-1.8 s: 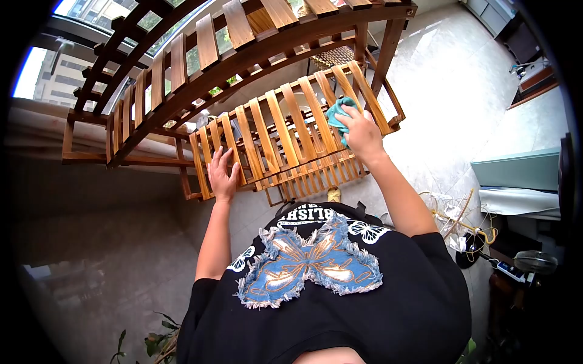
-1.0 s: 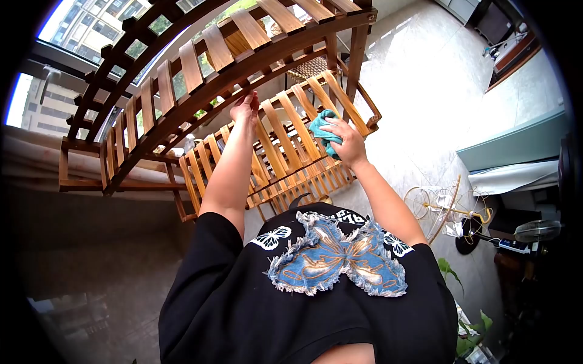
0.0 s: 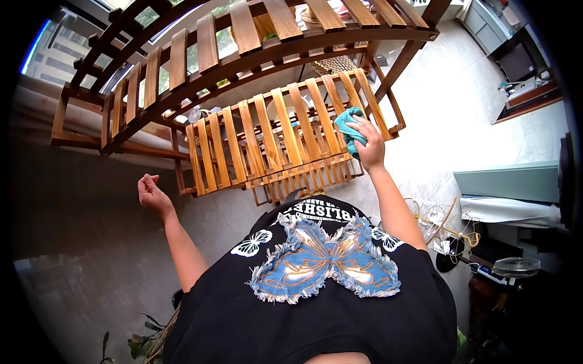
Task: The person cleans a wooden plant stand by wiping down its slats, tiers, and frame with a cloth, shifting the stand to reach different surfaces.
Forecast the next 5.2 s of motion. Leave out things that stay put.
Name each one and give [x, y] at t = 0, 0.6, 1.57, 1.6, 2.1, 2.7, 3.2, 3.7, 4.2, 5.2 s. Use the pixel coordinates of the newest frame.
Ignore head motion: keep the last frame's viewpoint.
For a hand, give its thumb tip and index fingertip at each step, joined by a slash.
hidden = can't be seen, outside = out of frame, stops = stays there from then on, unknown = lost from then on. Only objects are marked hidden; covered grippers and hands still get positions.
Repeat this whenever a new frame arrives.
teal cleaning cloth: [350, 127] [355, 128] [349, 71] [348, 71] [367, 80] [384, 150] [374, 141] [397, 186] [387, 175] [385, 141]
left hand: [142, 178]/[150, 181] [153, 197]/[148, 195] [281, 137]/[274, 115] [283, 137]/[276, 115] [282, 136]/[273, 115] [280, 134]/[271, 115] unknown
right hand: [360, 141]/[353, 125] [361, 139]/[352, 124] [348, 83]/[343, 78] [348, 83]/[345, 80] [369, 91]/[368, 90] [388, 165]/[383, 143] [373, 159]/[364, 144] [403, 184]/[399, 170] [394, 171]/[394, 150] [388, 148]/[397, 122]

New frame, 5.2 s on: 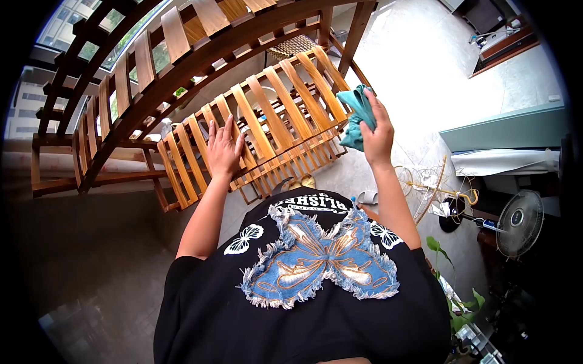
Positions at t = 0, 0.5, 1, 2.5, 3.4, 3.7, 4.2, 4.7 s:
teal cleaning cloth: [357, 116] [347, 147] [328, 134] [194, 86] [164, 124] [165, 126] [149, 135] [155, 146]
left hand: [242, 135]/[229, 117] [243, 135]/[229, 117] [244, 135]/[231, 117] [192, 83]/[177, 81] [149, 121]/[137, 115] [154, 126]/[143, 114] [131, 133]/[117, 132] [149, 146]/[127, 140]
right hand: [362, 122]/[365, 93] [353, 148]/[338, 127] [354, 130]/[316, 115] [328, 98]/[323, 83] stops

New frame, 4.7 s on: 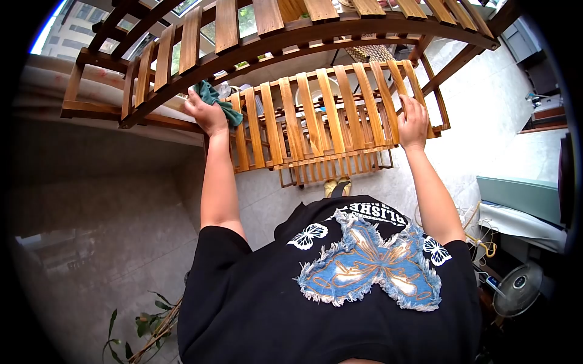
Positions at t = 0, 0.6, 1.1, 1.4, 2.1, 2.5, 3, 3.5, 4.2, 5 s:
teal cleaning cloth: [218, 102] [219, 100] [235, 93] [255, 82] [284, 84] [298, 79] [328, 73] [352, 68] [396, 60] [385, 70]
left hand: [211, 100]/[189, 88] [210, 102]/[196, 89] [228, 93]/[216, 74] [253, 87]/[243, 64] [267, 72]/[266, 52] [288, 69]/[290, 51] [321, 66]/[324, 45] [342, 59]/[349, 36] [383, 59]/[392, 45] [381, 69]/[395, 61]

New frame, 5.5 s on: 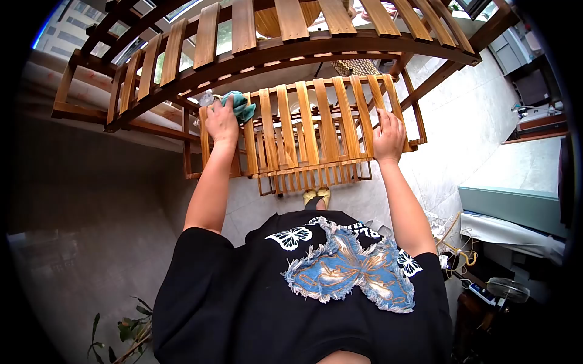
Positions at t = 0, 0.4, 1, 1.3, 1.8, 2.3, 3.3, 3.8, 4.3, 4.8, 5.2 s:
teal cleaning cloth: [238, 107] [234, 182] [275, 149] [262, 150] [307, 148] [306, 173] [403, 169] [395, 175] [388, 174] [375, 197] [355, 203]
left hand: [225, 110]/[231, 97] [223, 188]/[229, 171] [262, 161]/[270, 140] [249, 153]/[259, 128] [301, 158]/[311, 139] [303, 167]/[306, 153] [398, 163]/[403, 157] [392, 136]/[391, 148] [391, 158]/[387, 147] [360, 215]/[379, 185] [344, 204]/[357, 197]
right hand: [381, 127]/[381, 110] [384, 126]/[383, 110] [385, 125]/[384, 110] [385, 126]/[384, 109] [385, 127]/[386, 110] [383, 127]/[385, 110] [402, 176]/[409, 157] [425, 186]/[424, 172] [410, 199]/[417, 159] [368, 217]/[377, 197] [347, 216]/[356, 202]

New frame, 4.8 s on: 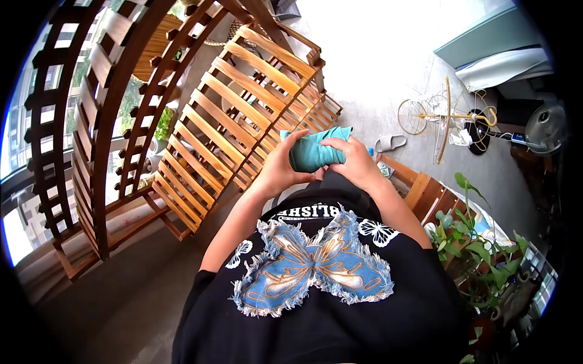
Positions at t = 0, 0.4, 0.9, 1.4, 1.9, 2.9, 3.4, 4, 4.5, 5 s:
teal cleaning cloth: [316, 149] [307, 166] [269, 211] [258, 235] [260, 235] [316, 187] [272, 207] [242, 191] [223, 177] [193, 187]
left hand: [311, 181]/[308, 137] [292, 179]/[297, 164] [263, 216]/[260, 201] [248, 231]/[240, 219] [264, 239]/[259, 228] [220, 220]/[205, 212] [204, 215]/[196, 203] [196, 214]/[196, 207] [209, 210]/[209, 200] [209, 213]/[209, 203]
right hand: [329, 170]/[320, 146] [313, 180]/[310, 163] [278, 219]/[278, 204] [282, 230]/[270, 218] [256, 264]/[263, 228] [317, 183]/[319, 176] [269, 207]/[277, 193] [246, 198]/[239, 186] [228, 176]/[218, 168] [204, 188]/[196, 194]

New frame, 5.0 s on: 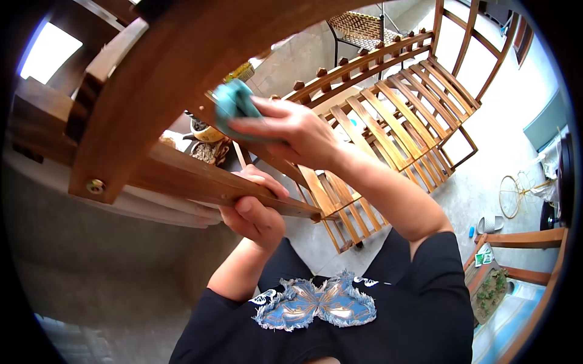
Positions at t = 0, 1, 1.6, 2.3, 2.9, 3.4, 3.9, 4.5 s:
teal cleaning cloth: [238, 110] [274, 117] [280, 90] [308, 78] [336, 78] [372, 82] [389, 75] [419, 70]
left hand: [241, 204]/[257, 180] [231, 193]/[256, 171] [238, 185]/[256, 169] [250, 176]/[258, 158] [246, 181]/[257, 162] [245, 180]/[258, 164] [240, 187]/[255, 167] [239, 194]/[258, 175]
right hand: [261, 144]/[232, 130] [286, 134]/[274, 131] [277, 99]/[256, 98] [323, 95]/[308, 83] [346, 91]/[333, 71] [366, 62]/[358, 50] [386, 56]/[381, 48] [423, 48]/[417, 40]

